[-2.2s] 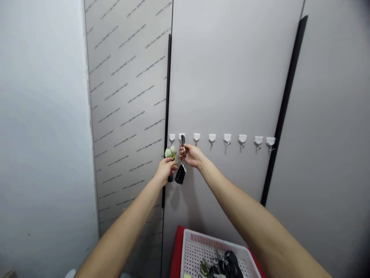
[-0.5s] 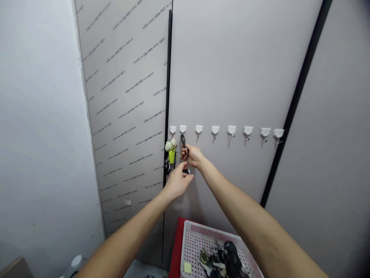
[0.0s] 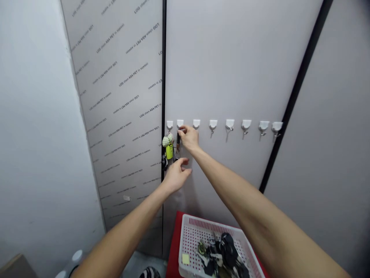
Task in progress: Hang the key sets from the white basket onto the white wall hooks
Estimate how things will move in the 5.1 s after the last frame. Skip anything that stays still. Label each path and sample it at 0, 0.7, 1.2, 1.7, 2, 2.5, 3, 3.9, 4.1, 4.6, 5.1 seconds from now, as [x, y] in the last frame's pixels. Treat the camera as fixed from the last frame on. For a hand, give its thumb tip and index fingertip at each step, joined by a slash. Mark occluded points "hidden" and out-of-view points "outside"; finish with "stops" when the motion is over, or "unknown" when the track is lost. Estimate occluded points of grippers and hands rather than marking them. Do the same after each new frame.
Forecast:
black car key fob with leather strap: [178, 150] [178, 157] stops
brass keys and charms on large rings: [202, 249] [202, 249] [206, 244] [209, 241] [211, 239] [210, 215] [202, 152] [194, 148] stops
left hand: [190, 171]/[190, 162] [195, 223]/[196, 216] [203, 247]/[208, 246] [206, 232]/[206, 231] [210, 224]/[211, 223] [200, 199]/[200, 198] [198, 153]/[202, 145] [204, 228]/[206, 220] [208, 249]/[210, 239] [217, 253]/[219, 243] [215, 258]/[217, 251]
right hand: [178, 131]/[178, 129] [180, 136]/[177, 136] [229, 249]/[223, 247] [216, 256]/[209, 246] [215, 243]/[211, 241] [215, 207]/[213, 207] [204, 140]/[203, 140] [226, 227]/[221, 226] [232, 250]/[223, 235] [228, 247]/[222, 245] [226, 254]/[223, 254]

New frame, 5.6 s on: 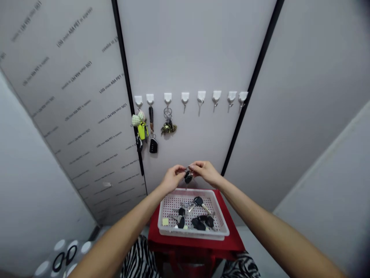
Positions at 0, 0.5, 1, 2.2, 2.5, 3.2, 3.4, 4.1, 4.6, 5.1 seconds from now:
round-headed black keys on ring: [188, 175] [188, 121] [184, 118] stops
small bunch of black and silver keys: [181, 218] [181, 218] [181, 218] [182, 209] [188, 192] [198, 123] [202, 110] [200, 115] stops
left hand: [185, 174]/[187, 171] [182, 126]/[185, 119] [178, 130]/[179, 121] [177, 204]/[182, 203] [187, 193]/[188, 184] [194, 131]/[194, 122] [196, 118]/[198, 108] [183, 167]/[184, 160] [190, 206]/[192, 202] [188, 211]/[190, 207]
right hand: [189, 167]/[190, 170] [189, 108]/[189, 110] [189, 109]/[187, 110] [187, 205]/[183, 207] [188, 187]/[190, 189] [200, 115]/[201, 118] [206, 101]/[206, 103] [205, 168]/[202, 165] [198, 200]/[195, 200] [200, 210]/[194, 203]

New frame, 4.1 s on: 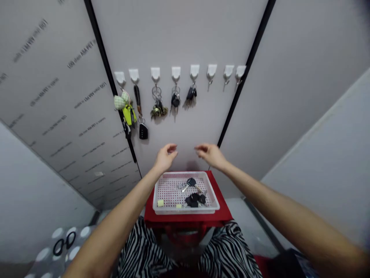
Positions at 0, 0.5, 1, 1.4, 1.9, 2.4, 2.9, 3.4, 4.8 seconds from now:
long black keys with metal clip: [191, 183] [188, 185] [190, 187] [186, 174] [210, 106] [208, 100] [206, 108] stops
bunch of wide black-headed keys: [193, 200] [193, 200] [193, 200] [193, 200] [193, 200] [193, 200] [193, 200] [196, 200] [211, 131]
left hand: [176, 152]/[176, 146] [184, 188]/[185, 184] [182, 193]/[183, 189] [188, 166]/[189, 169] [205, 112]/[204, 105] [205, 112]/[204, 105] [195, 138]/[195, 132] [193, 202]/[193, 199] [209, 126]/[211, 121]
right hand: [198, 152]/[195, 149] [191, 182]/[188, 183] [193, 191]/[187, 185] [193, 171]/[188, 173] [211, 94]/[206, 103] [211, 85]/[208, 94] [212, 110]/[210, 108] [200, 200]/[198, 198] [216, 121]/[213, 125]

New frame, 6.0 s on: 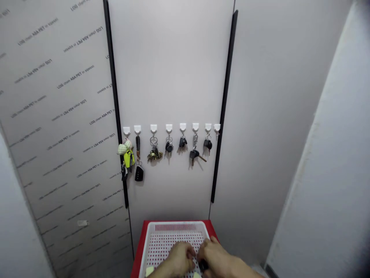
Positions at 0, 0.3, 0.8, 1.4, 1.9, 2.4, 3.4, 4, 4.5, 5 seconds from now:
black key on small ring: [203, 265] [196, 256] [192, 217] [220, 220] [245, 216] [257, 227] [228, 151] [218, 140] stops
right hand: [207, 276]/[199, 266] [202, 261]/[197, 260] [196, 218]/[190, 213] [215, 223]/[210, 219] [247, 219]/[240, 219] [258, 228]/[252, 227] [230, 147]/[226, 149] [221, 134]/[220, 136] [203, 186]/[199, 182] [178, 165]/[193, 140]

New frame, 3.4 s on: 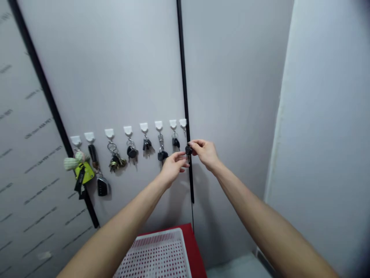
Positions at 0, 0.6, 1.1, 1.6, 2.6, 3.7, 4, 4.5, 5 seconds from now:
neon yellow keychain with checked bow: [82, 171] [82, 171] [82, 171] [82, 171] [82, 171] [82, 171] [80, 174] [70, 168] [88, 177]
black car key fob with leather strap: [100, 178] [100, 178] [100, 178] [100, 178] [100, 178] [100, 178] [100, 178] [100, 178] [92, 154]
brass keys and charms on large rings: [116, 160] [116, 160] [116, 160] [116, 160] [118, 145] [150, 232] [148, 255] stops
round-headed black keys on ring: [132, 152] [132, 152] [132, 152] [132, 152] [121, 142] [125, 235] outside stops
black key on small ring: [188, 150] [187, 138] stops
left hand: [187, 161]/[187, 155] [165, 169]/[168, 163] [153, 202]/[154, 195] [106, 179]/[92, 151] [101, 142]/[103, 145] [131, 217]/[133, 213] [86, 183]/[70, 179] [73, 173]/[67, 169] [98, 179]/[96, 177]
right hand: [191, 144]/[189, 147] [185, 131]/[186, 133] [169, 192]/[165, 188] [113, 179]/[133, 144] [124, 131]/[124, 137] [136, 217]/[136, 224] [137, 154]/[142, 145] [142, 135]/[142, 134] [142, 126]/[141, 125]

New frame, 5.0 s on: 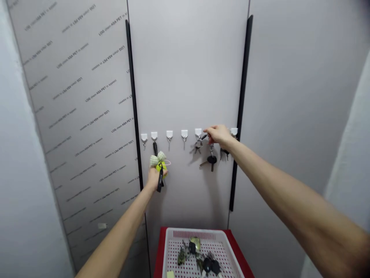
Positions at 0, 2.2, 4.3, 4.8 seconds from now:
neon yellow keychain with checked bow: [161, 168] outside stops
black car key fob with leather strap: [156, 150] [183, 258] stops
black key on small ring: [236, 147] [236, 147] [242, 131] hidden
right hand: [208, 131]/[206, 130] [221, 192]/[219, 191] [241, 132]/[239, 135] unknown

